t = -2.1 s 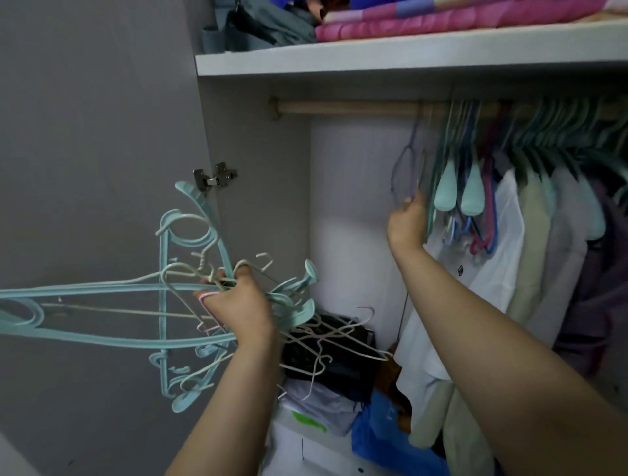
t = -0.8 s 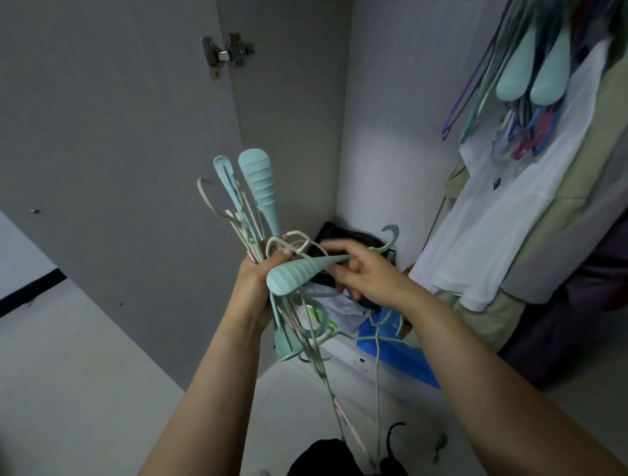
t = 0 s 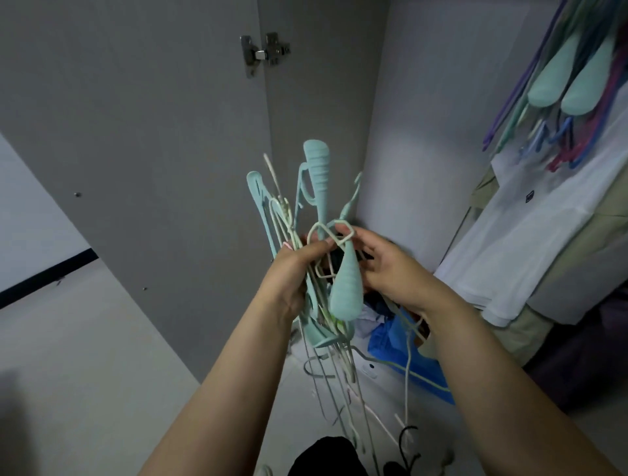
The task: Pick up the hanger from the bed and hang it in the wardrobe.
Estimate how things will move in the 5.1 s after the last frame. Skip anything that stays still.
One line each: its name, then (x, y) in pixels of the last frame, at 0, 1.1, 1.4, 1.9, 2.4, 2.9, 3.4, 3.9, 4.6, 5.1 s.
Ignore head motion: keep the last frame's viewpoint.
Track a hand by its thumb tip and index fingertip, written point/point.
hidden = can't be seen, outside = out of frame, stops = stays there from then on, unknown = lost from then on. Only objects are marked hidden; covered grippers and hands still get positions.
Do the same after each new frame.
bunch of hangers: (304, 275) (302, 262) (295, 262) (304, 270) (273, 267) (261, 282) (264, 268) (261, 263) (309, 230) (333, 150)
teal plastic hanger: (347, 265) (382, 235) (379, 229) (376, 232) (387, 240) (359, 249) (373, 261) (369, 259) (430, 162) (485, 25)
white wire hanger: hidden hidden hidden (376, 310) (358, 302) (323, 337) (337, 340) (339, 311) (389, 289) (391, 222)
teal plastic hanger: (318, 211) (326, 216) (322, 220) (315, 228) (278, 220) (266, 241) (263, 224) (249, 219) (336, 189) (374, 128)
left hand: (335, 243)/(338, 239) (343, 245)/(332, 243) (340, 258)/(333, 250) (343, 262)/(338, 256) (305, 246)/(302, 251) (290, 271)/(283, 278) (295, 255)/(300, 235) (287, 244)/(293, 232) (347, 223)/(343, 228) (378, 148)/(363, 152)
right hand: (341, 272)/(333, 227) (374, 187)/(374, 208) (375, 188)/(371, 209) (363, 177)/(359, 201) (387, 199)/(365, 236) (395, 247)/(393, 245) (360, 271)/(357, 253) (371, 287)/(355, 258) (446, 154)/(433, 149) (486, 0)/(477, 0)

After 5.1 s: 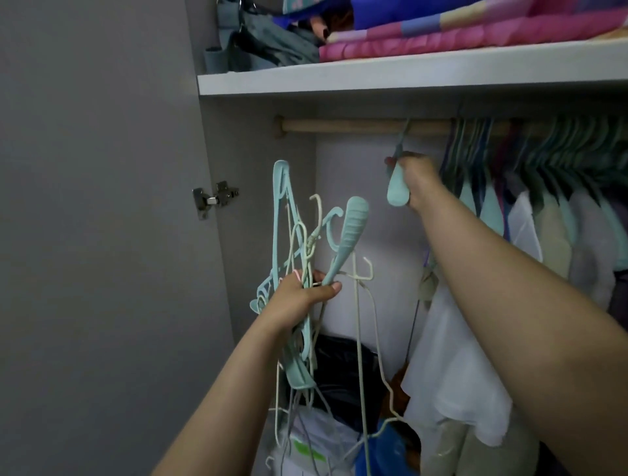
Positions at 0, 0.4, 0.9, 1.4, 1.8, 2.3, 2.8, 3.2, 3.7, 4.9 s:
bunch of hangers: (296, 290) (290, 265) (310, 292) (321, 325) (314, 324) (320, 339) (331, 350) (331, 359) (324, 352) (266, 384)
teal plastic hanger: (399, 175) (424, 186) (434, 203) stops
white wire hanger: (368, 358) (351, 324) (373, 330) (401, 358) (399, 369) (401, 354) (394, 376) (391, 392) (417, 385) (438, 399)
white wire hanger: hidden hidden (353, 387) (378, 408) (380, 432) (403, 457) (410, 464) outside (407, 460) (389, 455)
teal plastic hanger: (332, 265) (305, 228) (322, 255) (335, 281) (322, 278) (324, 285) (341, 289) (344, 296) (343, 294) (328, 442)
left hand: (339, 284)/(324, 286) (317, 253)/(314, 257) (333, 275)/(336, 278) (343, 302)/(348, 309) (334, 287)/(335, 299) (338, 298)/(346, 314) (345, 311)/(357, 317) (337, 308)/(355, 319) (326, 309)/(343, 312) (274, 329)/(277, 351)
right hand: (396, 160)/(388, 159) (427, 172)/(417, 166) (345, 270)/(333, 267) (375, 299)/(361, 300) (350, 340)/(352, 336) (378, 330)/(401, 349) (370, 355)/(372, 370) (355, 353)/(360, 368) (376, 328)/(375, 346) (398, 319)/(402, 342)

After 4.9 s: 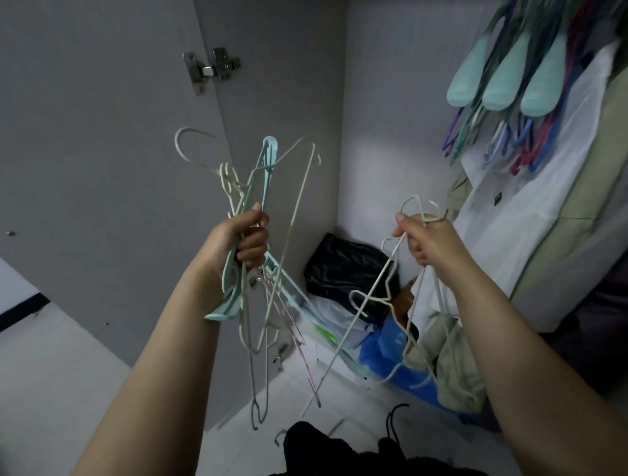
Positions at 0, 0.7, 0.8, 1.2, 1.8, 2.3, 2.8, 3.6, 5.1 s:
bunch of hangers: (250, 255) (247, 264) (251, 257) (273, 241) (273, 242) (248, 234) (255, 227) (253, 222) (256, 188)
white wire hanger: (422, 290) (429, 281) (431, 284) (395, 282) (402, 280) (400, 297) (390, 281) (379, 276) (459, 29)
white wire hanger: (363, 329) (361, 319) (362, 322) (337, 311) (330, 300) (314, 283) (311, 275) (318, 275) (324, 242)
teal plastic hanger: (304, 309) (274, 303) (275, 296) (239, 259) (261, 266) (213, 262) (217, 256) (216, 260) (209, 232)
white wire hanger: (270, 226) (280, 225) (286, 218) (313, 207) (310, 208) (275, 195) (269, 181) (267, 182) (259, 138)
left hand: (261, 208)/(261, 227) (265, 224)/(273, 239) (271, 223)/(281, 238) (304, 218)/(315, 235) (301, 221)/(300, 232) (275, 213)/(279, 218) (278, 209)/(287, 211) (275, 204)/(289, 208) (280, 161)/(287, 164)
right hand: (397, 212)/(397, 235) (407, 189)/(421, 222) (404, 194)/(418, 225) (371, 195)/(364, 221) (384, 193)/(371, 199) (409, 214)/(407, 241) (416, 207)/(415, 226) (437, 208)/(430, 224) (451, 52)/(427, 70)

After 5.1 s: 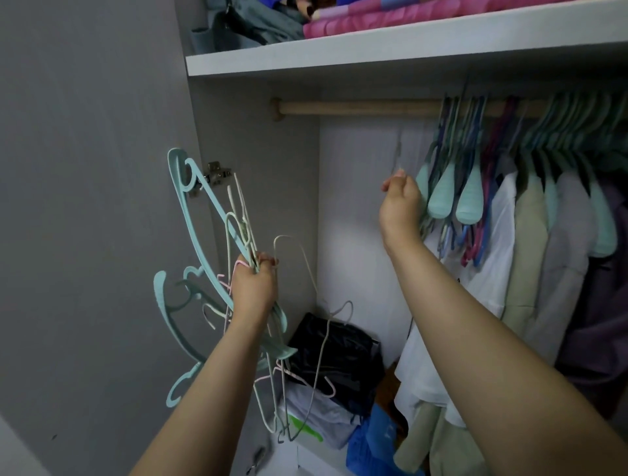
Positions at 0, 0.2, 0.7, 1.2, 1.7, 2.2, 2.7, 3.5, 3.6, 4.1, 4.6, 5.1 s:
bunch of hangers: (240, 280) (238, 286) (244, 308) (243, 315) (250, 315) (259, 296) (255, 296) (269, 333) (266, 333) (259, 340) (251, 314) (223, 314)
white wire hanger: (398, 172) (422, 189) (408, 211) (396, 232) stops
white wire hanger: (304, 334) (304, 337) (321, 362) (325, 371) (372, 361) (356, 164) (410, 178) (390, 235) stops
teal plastic hanger: (191, 324) (190, 326) (205, 343) (205, 349) (215, 347) (222, 324) (241, 324) (300, 370) (309, 372) (335, 359) (330, 344) (349, 368)
white wire hanger: (245, 236) (246, 242) (256, 270) (264, 286) (266, 282) (282, 268) (276, 263) (298, 307) (300, 307) (297, 322) (298, 286) (275, 307)
white wire hanger: hidden hidden hidden hidden hidden hidden hidden (257, 393) (258, 393) (249, 408) (238, 402) (210, 372)
left hand: (263, 255)/(270, 257) (261, 261)/(269, 263) (265, 280)/(275, 290) (264, 287)/(277, 297) (269, 286)/(278, 297) (280, 263)/(284, 274) (273, 265)/(264, 283) (287, 304)/(281, 318) (287, 306)/(279, 321) (272, 337)/(257, 356) (239, 301)/(254, 304) (219, 313)/(216, 306)
right hand: (398, 175)/(381, 188) (413, 204)/(394, 204) (295, 249)/(295, 253) (342, 303)/(344, 310) (367, 314)/(363, 297) (369, 180)/(353, 176) (403, 197)/(392, 192) (304, 367)/(305, 337) (303, 362)/(297, 357) (321, 331)/(325, 345) (321, 329)/(317, 327) (341, 338)/(341, 348)

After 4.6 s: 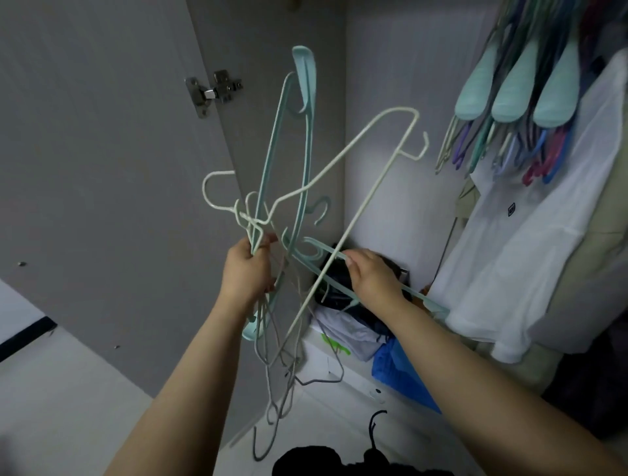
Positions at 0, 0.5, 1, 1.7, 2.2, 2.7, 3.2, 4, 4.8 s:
bunch of hangers: (275, 245) (246, 246) (250, 272) (280, 283) (279, 272) (265, 253) (272, 195) (297, 202) (297, 242)
teal plastic hanger: (358, 275) (376, 299) (386, 305) (368, 276) (364, 267) (409, 223) (429, 20) (467, 44) (462, 66)
white wire hanger: (324, 216) (298, 239) (276, 250) (300, 281) (303, 266) (286, 251) (299, 170) (324, 189) (342, 260)
white wire hanger: (267, 329) (239, 301) (278, 323) (286, 340) (286, 330) (275, 309) (289, 250) (306, 262) (315, 300)
left hand: (261, 232)/(277, 235) (243, 245)/(239, 238) (245, 263)/(252, 268) (290, 267)/(279, 270) (287, 266)/(284, 264) (268, 230)/(268, 237) (265, 152)/(275, 170) (295, 168)/(301, 173) (300, 210)/(305, 214)
right hand: (349, 260)/(345, 258) (370, 270)/(370, 279) (418, 246)/(406, 265) (383, 220)/(392, 218) (383, 189)/(369, 194) (432, 140)/(419, 162) (392, 48)/(403, 46) (426, 96)/(454, 44) (341, 272)/(368, 242)

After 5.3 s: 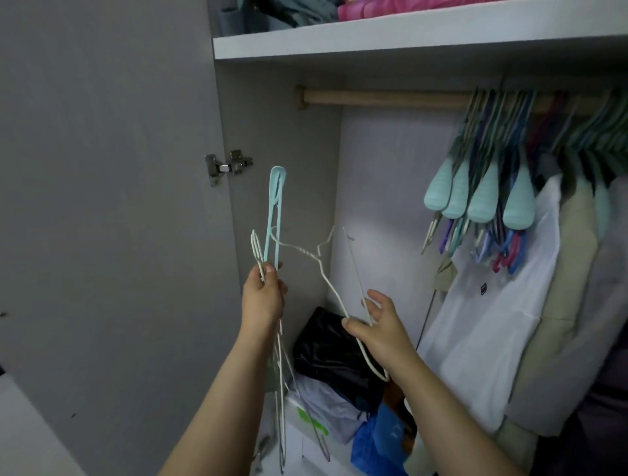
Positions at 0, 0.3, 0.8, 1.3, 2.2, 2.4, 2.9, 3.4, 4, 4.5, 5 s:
bunch of hangers: (272, 290) (278, 293) (282, 286) (293, 293) (302, 334) (304, 338) (298, 336) (290, 343) (290, 348) (302, 356) (245, 344)
white wire hanger: (343, 290) (339, 257) (379, 148) (401, 145) (438, 241) stops
white wire hanger: (275, 348) (279, 346) (284, 333) (296, 339) (313, 397) (314, 402) (306, 408) (326, 414) (328, 391) (327, 366) (363, 331)
left hand: (267, 264)/(282, 266) (278, 265)/(290, 267) (284, 260)/(295, 262) (297, 266)/(307, 268) (295, 301)/(306, 306) (301, 311)/(311, 318) (294, 320)/(301, 328) (282, 310)/(283, 328) (271, 313)/(292, 318) (296, 303)/(315, 321) (273, 309)/(287, 319)
right hand: (340, 321)/(361, 292) (344, 272)/(353, 263) (382, 160)/(383, 176) (398, 152)/(397, 165) (314, 313)/(304, 328) (316, 323)/(312, 333) (302, 333)/(309, 318) (293, 355)/(297, 339) (339, 333)/(336, 336) (336, 316)/(334, 319) (385, 285)/(383, 289)

